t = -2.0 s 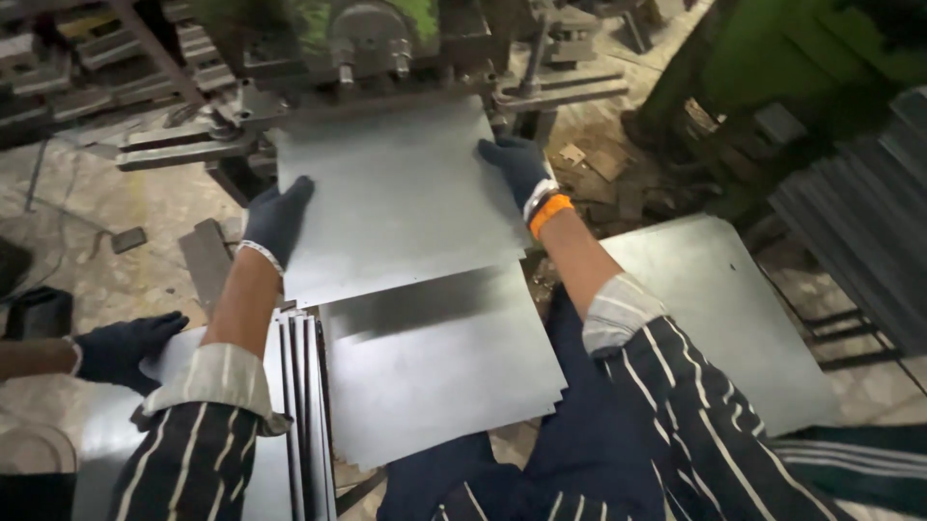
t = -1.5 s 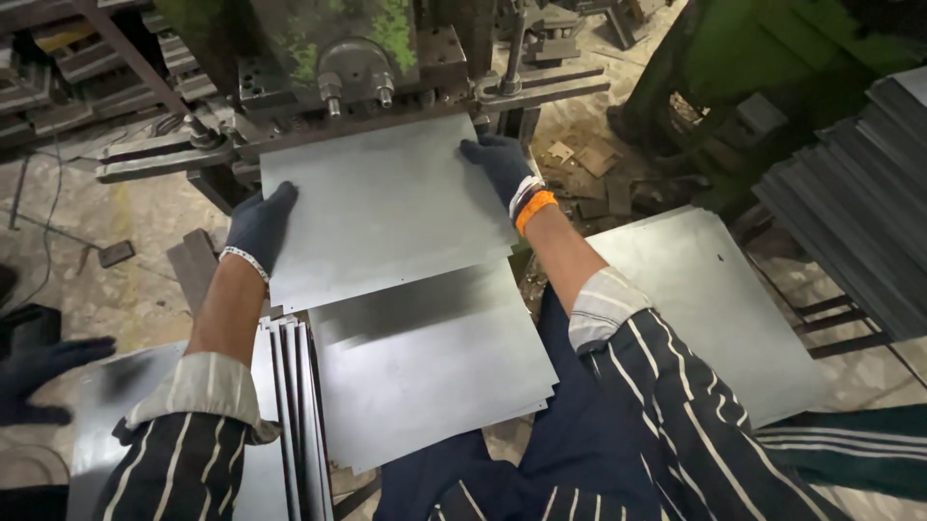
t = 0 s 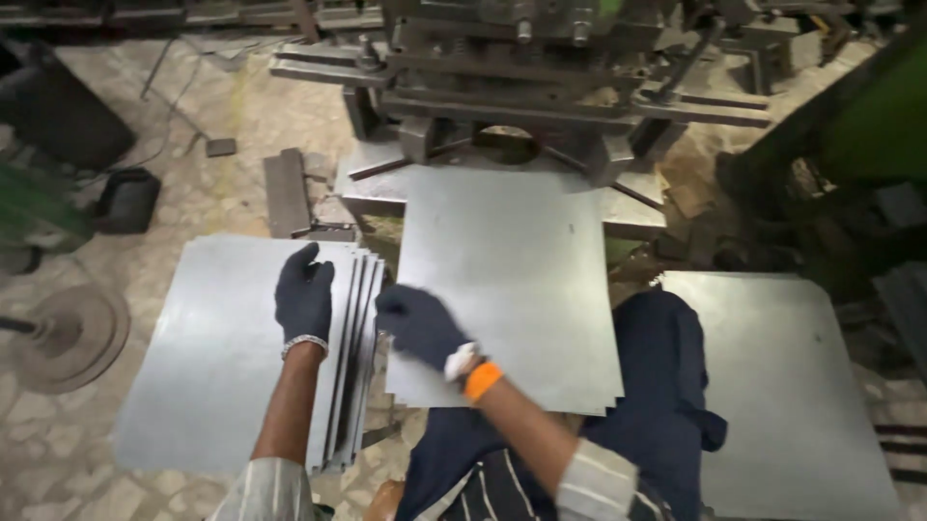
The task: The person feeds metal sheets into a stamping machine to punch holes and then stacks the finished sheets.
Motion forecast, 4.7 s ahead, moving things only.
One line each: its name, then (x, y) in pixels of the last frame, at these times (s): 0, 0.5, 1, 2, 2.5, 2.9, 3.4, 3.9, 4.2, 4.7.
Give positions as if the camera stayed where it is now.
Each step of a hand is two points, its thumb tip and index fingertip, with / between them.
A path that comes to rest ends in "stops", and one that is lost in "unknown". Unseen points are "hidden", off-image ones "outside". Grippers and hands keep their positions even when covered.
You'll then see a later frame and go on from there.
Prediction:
metal sheet: (239, 347) (239, 347) (254, 352) (367, 314) (460, 287) (485, 210) (503, 168) (508, 161) (508, 152) (505, 159)
left hand: (328, 266)/(315, 249) (112, 273)/(84, 262) (303, 354)/(257, 337) (268, 330)/(281, 322) (365, 275)/(375, 275) (400, 195)/(406, 185) (417, 148)/(427, 154) (419, 147)/(429, 144) (433, 139)/(435, 143) (431, 136)/(433, 144)
right hand: (377, 319)/(376, 307) (338, 385)/(358, 353) (338, 390)/(359, 365) (459, 272)/(452, 267) (573, 138)/(567, 131) (588, 263)/(573, 249) (608, 180)/(599, 166) (608, 165)/(599, 155) (605, 155)/(595, 147) (606, 157)/(594, 150)

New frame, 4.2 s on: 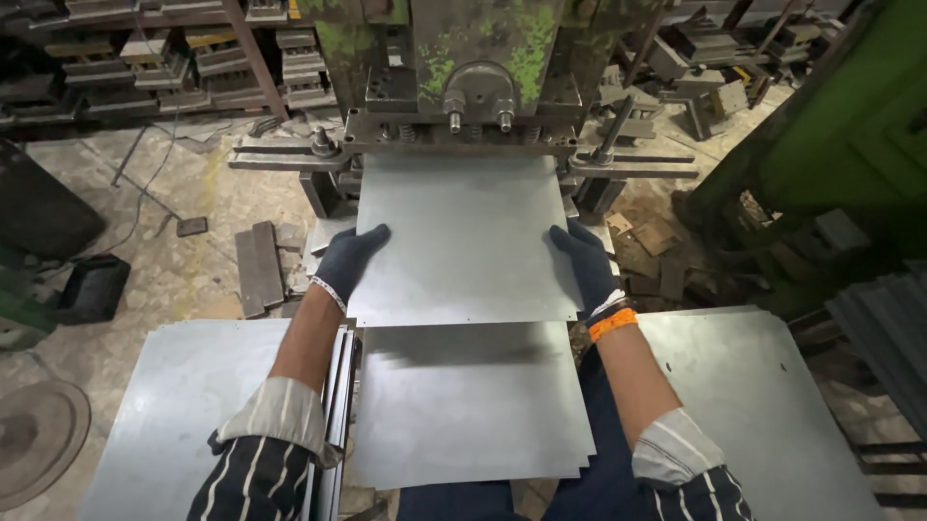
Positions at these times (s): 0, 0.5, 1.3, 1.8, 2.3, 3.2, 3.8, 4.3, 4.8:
metal sheet: (462, 232) (460, 238) (458, 239) (455, 240) (455, 242) (449, 377) (445, 368) stops
metal sheet: hidden hidden hidden hidden hidden (157, 479) (157, 479) (157, 479) (186, 468)
left hand: (386, 227)/(390, 228) (385, 224)/(388, 229) (382, 222)/(385, 229) (379, 226)/(381, 234) (379, 223)/(381, 229) (357, 389)/(343, 353) (280, 393)/(285, 379) (40, 425)/(36, 414) (233, 476)/(180, 461)
right hand: (554, 230)/(544, 222) (554, 233)/(543, 226) (547, 218)/(538, 216) (545, 218)/(535, 216) (544, 217)/(537, 220) (540, 339)/(535, 333) (370, 389)/(368, 393) (255, 507)/(281, 466) (280, 501)/(319, 467)

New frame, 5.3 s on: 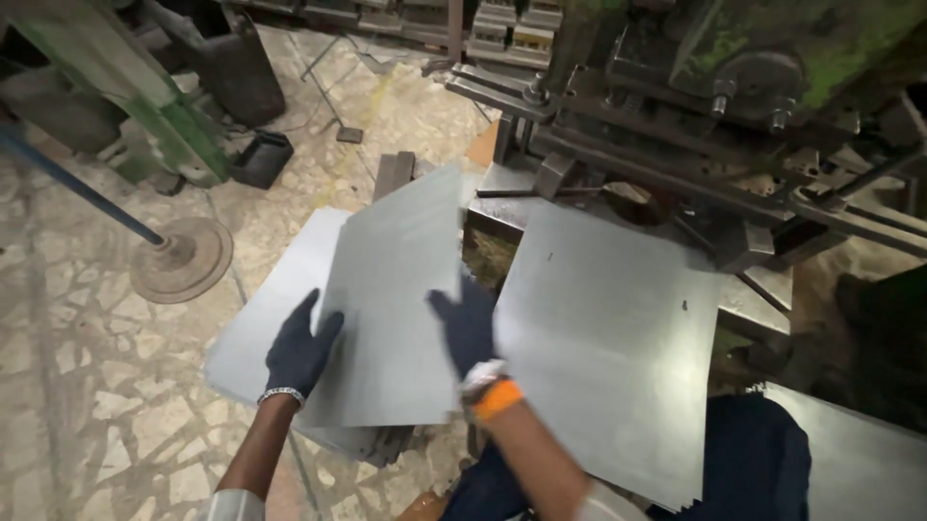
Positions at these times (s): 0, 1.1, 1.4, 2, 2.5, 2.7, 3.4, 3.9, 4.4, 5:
metal sheet: (391, 304) (670, 243) (674, 225) (672, 216) (669, 214) (671, 214) (659, 211) (655, 215) (629, 336) (610, 340)
left hand: (334, 314)/(319, 291) (558, 234)/(559, 221) (574, 193)/(570, 188) (581, 171)/(574, 178) (585, 168)/(574, 179) (584, 170)/(571, 180) (582, 164)/(572, 176) (583, 161)/(575, 167) (526, 310)/(513, 279) (523, 282)/(494, 252)
right hand: (431, 296)/(442, 279) (769, 291)/(752, 278) (772, 245)/(755, 235) (767, 229)/(757, 218) (762, 228)/(753, 217) (764, 227)/(752, 216) (747, 228)/(739, 218) (748, 223)/(744, 212) (715, 353)/(711, 344) (704, 357)/(721, 350)

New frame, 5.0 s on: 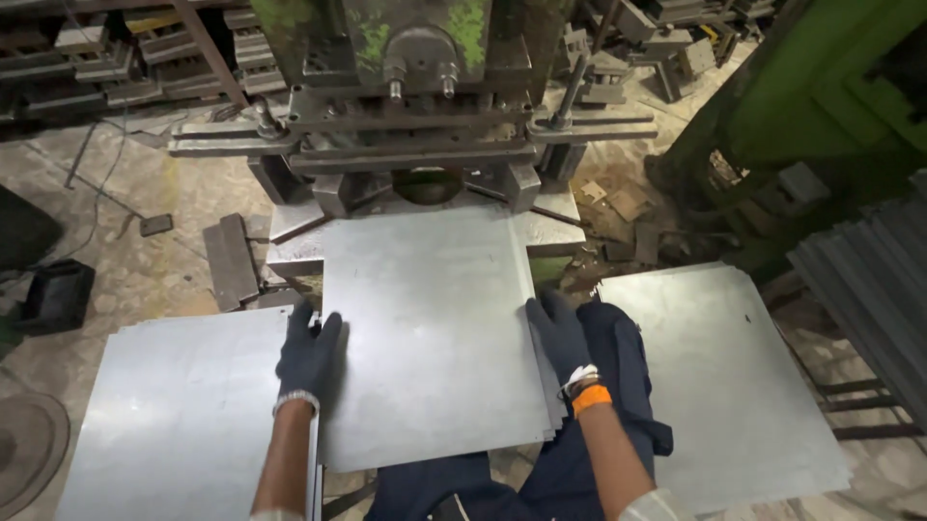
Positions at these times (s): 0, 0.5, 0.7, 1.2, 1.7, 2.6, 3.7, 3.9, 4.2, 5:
stack of punched metal sheets: (437, 340) (445, 333) (446, 333) (565, 345) (790, 336) (702, 358) (707, 348) (706, 348) (709, 350) (713, 358)
left hand: (342, 319)/(307, 302) (380, 312)/(349, 274) (367, 312)/(354, 276) (478, 303)/(453, 246) (717, 342)/(650, 257) (619, 326)/(632, 269) (670, 382)/(703, 383) (663, 389)/(684, 392) (665, 389)/(690, 393) (389, 283)/(383, 265)
right hand: (529, 303)/(545, 288) (511, 313)/(524, 277) (517, 307)/(519, 280) (648, 328)/(655, 303) (914, 298)/(904, 311) (731, 326)/(777, 317) (734, 328)/(784, 315) (742, 331)/(782, 321) (741, 330)/(787, 321) (447, 255)/(443, 248)

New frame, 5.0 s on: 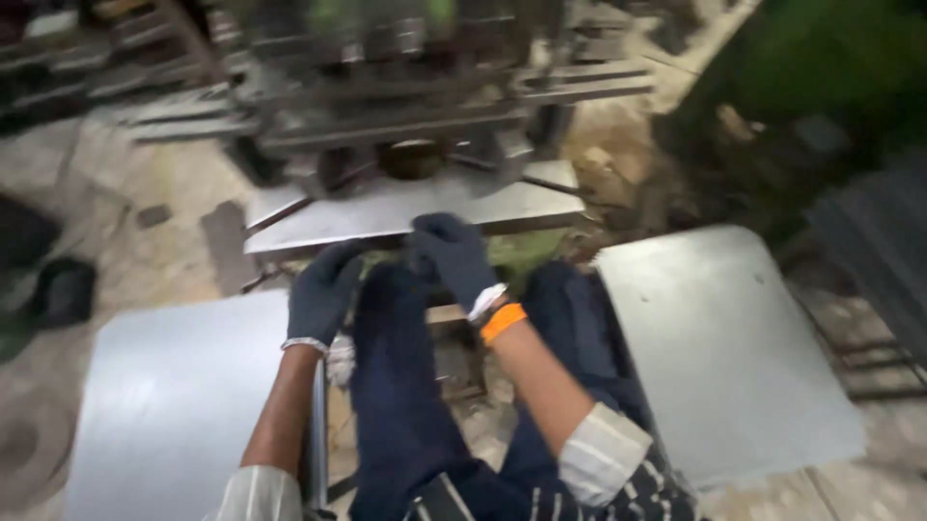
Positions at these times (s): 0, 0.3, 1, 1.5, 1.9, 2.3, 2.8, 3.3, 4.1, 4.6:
metal sheet: (196, 412) (187, 430) (209, 424) (226, 351) (352, 257) (399, 190) (398, 175) (402, 176) (402, 179) (404, 335)
left hand: (360, 266)/(355, 249) (91, 343)/(80, 333) (237, 403)/(184, 399) (184, 386)/(197, 379) (293, 293)/(294, 272) (322, 208)/(332, 198) (329, 183)/(334, 182) (334, 180)/(339, 181) (335, 172)/(341, 174) (341, 316)/(346, 302)
right hand: (417, 234)/(414, 227) (300, 352)/(296, 361) (323, 406)/(324, 390) (325, 291)/(319, 287) (480, 227)/(477, 207) (521, 177)/(515, 162) (508, 150)/(502, 136) (505, 147)/(498, 142) (504, 142)/(498, 132) (501, 279)/(495, 273)

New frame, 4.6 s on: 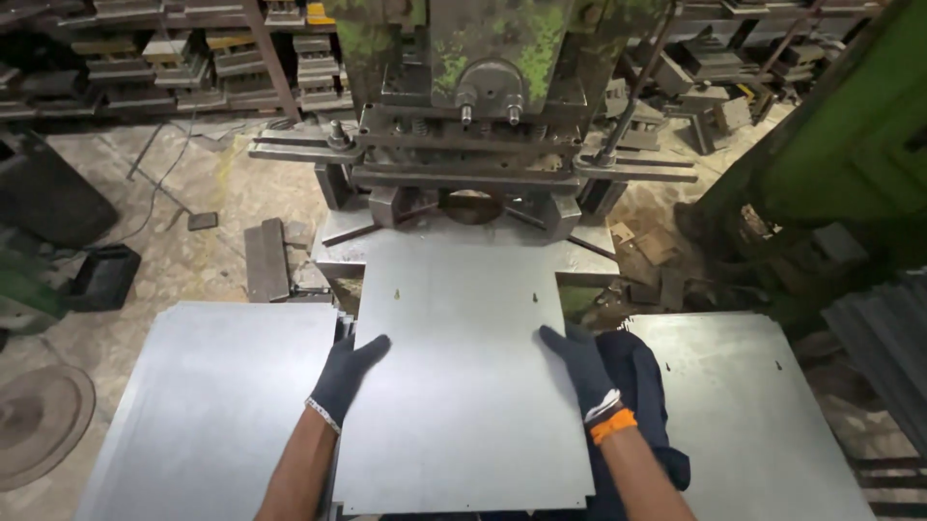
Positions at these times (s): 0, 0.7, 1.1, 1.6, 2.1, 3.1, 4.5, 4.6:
metal sheet: (463, 369) (466, 342) (482, 345) stops
metal sheet: (217, 412) (217, 412) (217, 412) (220, 439) (305, 361) (501, 192) (490, 188) (488, 190)
left hand: (384, 341)/(387, 328) (391, 305)/(395, 307) (231, 323)/(223, 318) (238, 468)/(187, 456) (242, 419)/(245, 407) (403, 196)/(405, 200) stops
right hand: (544, 332)/(537, 324) (542, 312)/(538, 309) (353, 377)/(356, 363) (304, 482)/(328, 472) (422, 361)/(414, 350) (572, 214)/(562, 213) (563, 206)/(557, 206) (562, 208)/(557, 209)

